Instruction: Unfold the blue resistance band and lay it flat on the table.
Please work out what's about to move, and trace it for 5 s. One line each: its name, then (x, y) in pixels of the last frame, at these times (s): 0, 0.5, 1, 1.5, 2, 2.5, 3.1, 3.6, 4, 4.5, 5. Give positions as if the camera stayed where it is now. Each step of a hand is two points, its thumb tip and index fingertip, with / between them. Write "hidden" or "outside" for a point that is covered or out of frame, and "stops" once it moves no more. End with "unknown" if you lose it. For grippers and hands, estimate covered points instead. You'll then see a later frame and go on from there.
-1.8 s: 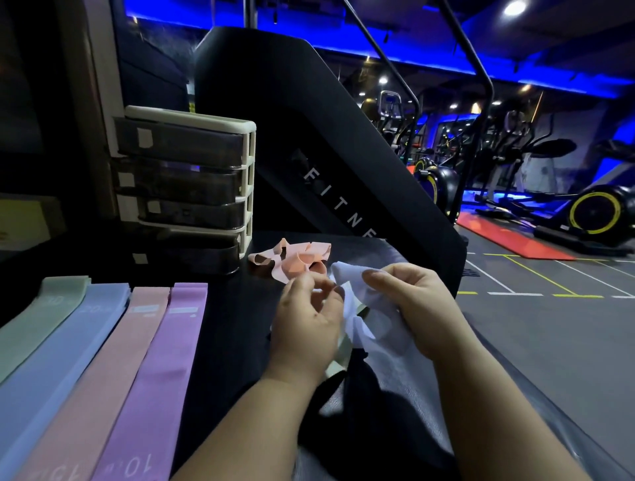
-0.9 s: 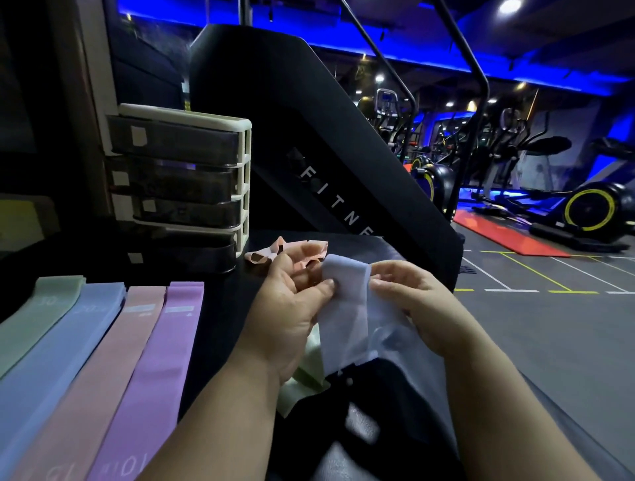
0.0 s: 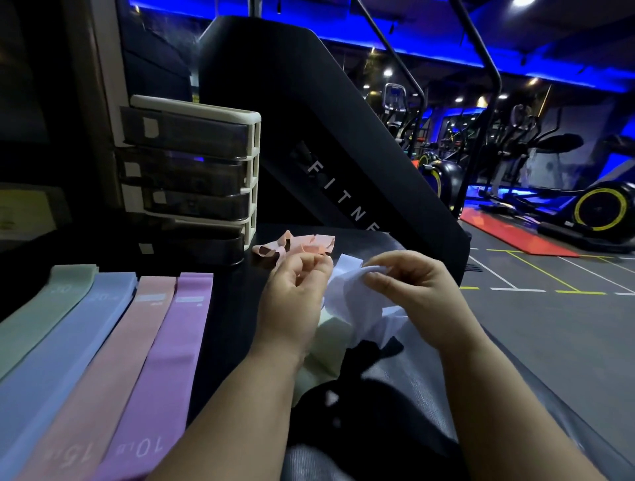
blue resistance band: (365, 305) (379, 299) (380, 286) (391, 286) (406, 284) (420, 292) (393, 321) (401, 334) (396, 326) (348, 353) (255, 328)
left hand: (325, 253)/(332, 264) (350, 266)/(370, 285) (378, 286)/(382, 259) (406, 305)/(395, 283) (403, 335)/(396, 304) (417, 322)/(411, 304) (394, 344)/(391, 322) (408, 370)/(393, 353) (410, 355)/(394, 340) (333, 403)/(340, 388) (176, 391)/(190, 389)
right hand: (356, 281)/(361, 270) (388, 259)/(390, 252) (384, 284)/(373, 237) (400, 244)/(397, 219) (435, 233)/(438, 216) (474, 221)/(479, 217) (445, 255)/(454, 240) (444, 268)/(445, 252) (439, 272)/(444, 251) (389, 290)/(402, 273) (321, 276)/(322, 265)

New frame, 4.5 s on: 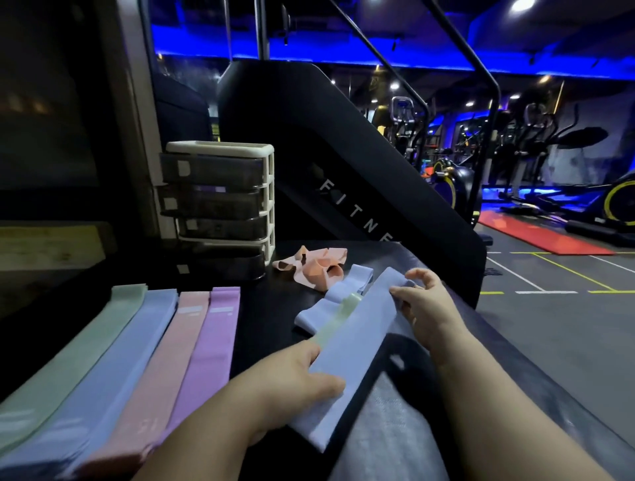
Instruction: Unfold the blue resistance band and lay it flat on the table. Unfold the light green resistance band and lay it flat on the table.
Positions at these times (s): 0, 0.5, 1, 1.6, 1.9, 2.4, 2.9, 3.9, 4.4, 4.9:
blue resistance band: (355, 347) (275, 327) (171, 326) (115, 358) (117, 360) (114, 361) (119, 366) (113, 372) stops
left hand: (341, 383)/(346, 372) (218, 371)/(229, 370) (99, 377)/(88, 378) (22, 397)/(15, 419) (40, 391)/(8, 430) (42, 396)/outside (39, 410)/(14, 431) (37, 385)/outside (219, 365)/(199, 367) (346, 347)/(309, 321)
right hand: (392, 293)/(402, 277) (330, 284)/(330, 273) (246, 266)/(234, 252) (179, 293)/(171, 282) (176, 298)/(168, 287) (171, 303)/(162, 285) (162, 302)/(158, 292) (140, 312)/(156, 292) (264, 294)/(266, 287) (354, 312)/(353, 304)

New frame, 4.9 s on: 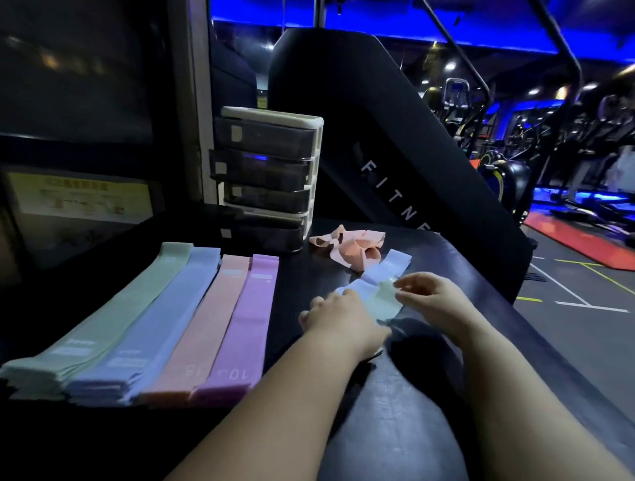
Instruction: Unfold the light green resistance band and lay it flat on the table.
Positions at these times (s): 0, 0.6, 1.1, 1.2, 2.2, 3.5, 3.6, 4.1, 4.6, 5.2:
light green resistance band: (382, 305) (362, 331) (360, 320) (363, 318) (373, 288) (391, 262) (402, 261) (430, 274) (384, 295) (381, 275)
left hand: (386, 328)/(348, 298) (366, 292)/(342, 291) (358, 276)/(337, 274) (362, 280)/(343, 275) (369, 272)/(381, 276) (392, 286)/(380, 277) (390, 295)/(381, 286) (394, 297)/(397, 300) (377, 279)/(385, 277) (385, 263)/(351, 276)
right hand: (394, 296)/(395, 288) (377, 325)/(379, 304) (362, 306)/(372, 297) (372, 305)/(374, 290) (380, 271)/(381, 272) (412, 239)/(393, 242) (431, 237)/(413, 235) (484, 226)/(479, 225) (392, 263)/(379, 262) (384, 268)/(385, 253)

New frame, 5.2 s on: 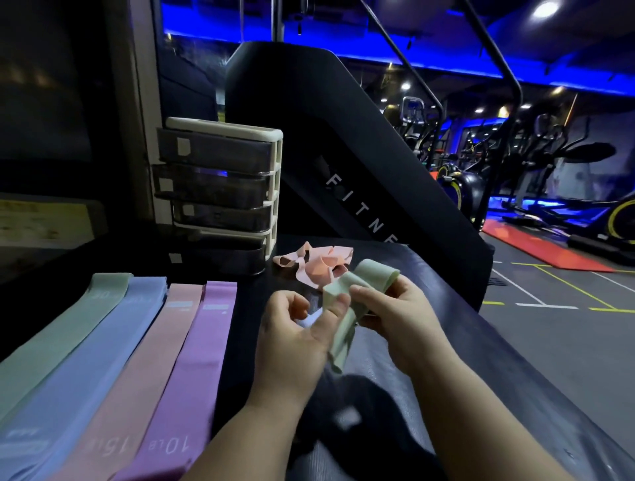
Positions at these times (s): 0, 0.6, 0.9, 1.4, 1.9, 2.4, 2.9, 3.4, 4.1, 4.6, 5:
light green resistance band: (347, 303) (341, 292) (330, 297) (343, 290) (351, 288) (365, 297) (369, 308) (388, 337) (336, 356) (188, 357) (56, 353)
left hand: (351, 290)/(314, 305) (314, 300)/(321, 300) (303, 296)/(321, 294) (326, 320)/(309, 308) (326, 331)/(332, 323) (323, 326)/(329, 306) (344, 331)/(337, 316) (350, 380)/(379, 361) (284, 417)/(271, 421) (115, 427)/(106, 415) outside
right hand: (351, 291)/(351, 275) (355, 286)/(354, 284) (346, 291)/(345, 280) (359, 282)/(361, 274) (368, 279)/(370, 276) (384, 285)/(384, 274) (387, 281)/(374, 270) (415, 289)/(420, 289) (398, 290)/(394, 288) (305, 283)/(303, 279) (211, 280)/(200, 268)

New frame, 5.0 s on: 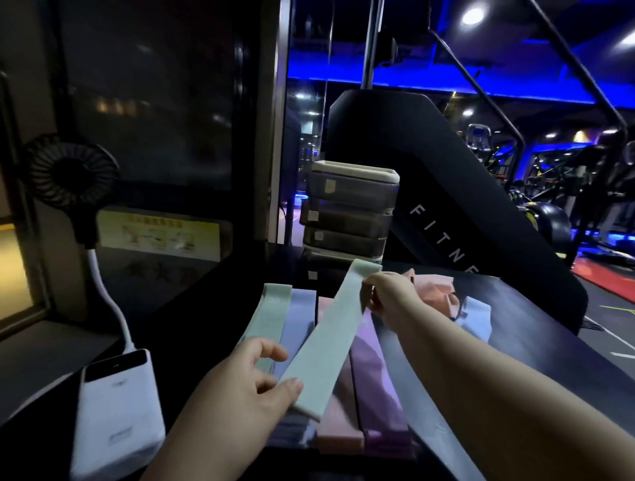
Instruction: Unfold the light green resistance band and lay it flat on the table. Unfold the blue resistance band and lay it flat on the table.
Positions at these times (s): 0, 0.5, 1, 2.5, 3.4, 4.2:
light green resistance band: (330, 339) (269, 345) (260, 351) (260, 354) (255, 332) (255, 332)
left hand: (300, 367)/(285, 353) (232, 361)/(218, 351) (228, 360)/(213, 357) (222, 358)/(235, 338) (451, 373)/(441, 367) (458, 341)/(452, 336)
right hand: (370, 297)/(366, 287) (294, 289)/(293, 284) (274, 303)/(282, 296) (266, 301)/(275, 284) (451, 338)/(451, 320) (485, 350)/(465, 325)

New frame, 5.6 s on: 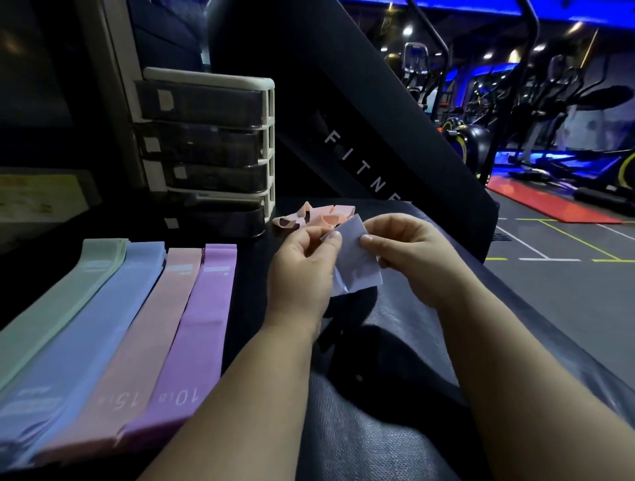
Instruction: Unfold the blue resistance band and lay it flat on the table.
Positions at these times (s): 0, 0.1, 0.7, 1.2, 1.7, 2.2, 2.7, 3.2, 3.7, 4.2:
blue resistance band: (353, 258) (351, 255) (371, 247) (403, 253) (361, 248) (354, 263) (380, 241) (380, 242) (383, 235) (390, 227)
left hand: (335, 231)/(341, 234) (332, 226)/(339, 230) (372, 221)/(360, 221) (409, 273)/(404, 267) (357, 238)/(346, 236) (347, 235)/(328, 237) (353, 266)/(349, 264) (339, 262)/(340, 249) (335, 256)/(352, 248) (336, 248)/(332, 238)
right hand: (359, 241)/(357, 234) (359, 239)/(365, 223) (368, 207)/(367, 213) (435, 184)/(427, 190) (385, 216)/(380, 219) (355, 232)/(353, 224) (395, 214)/(393, 208) (403, 217)/(396, 208) (407, 218)/(406, 210) (421, 213)/(421, 210)

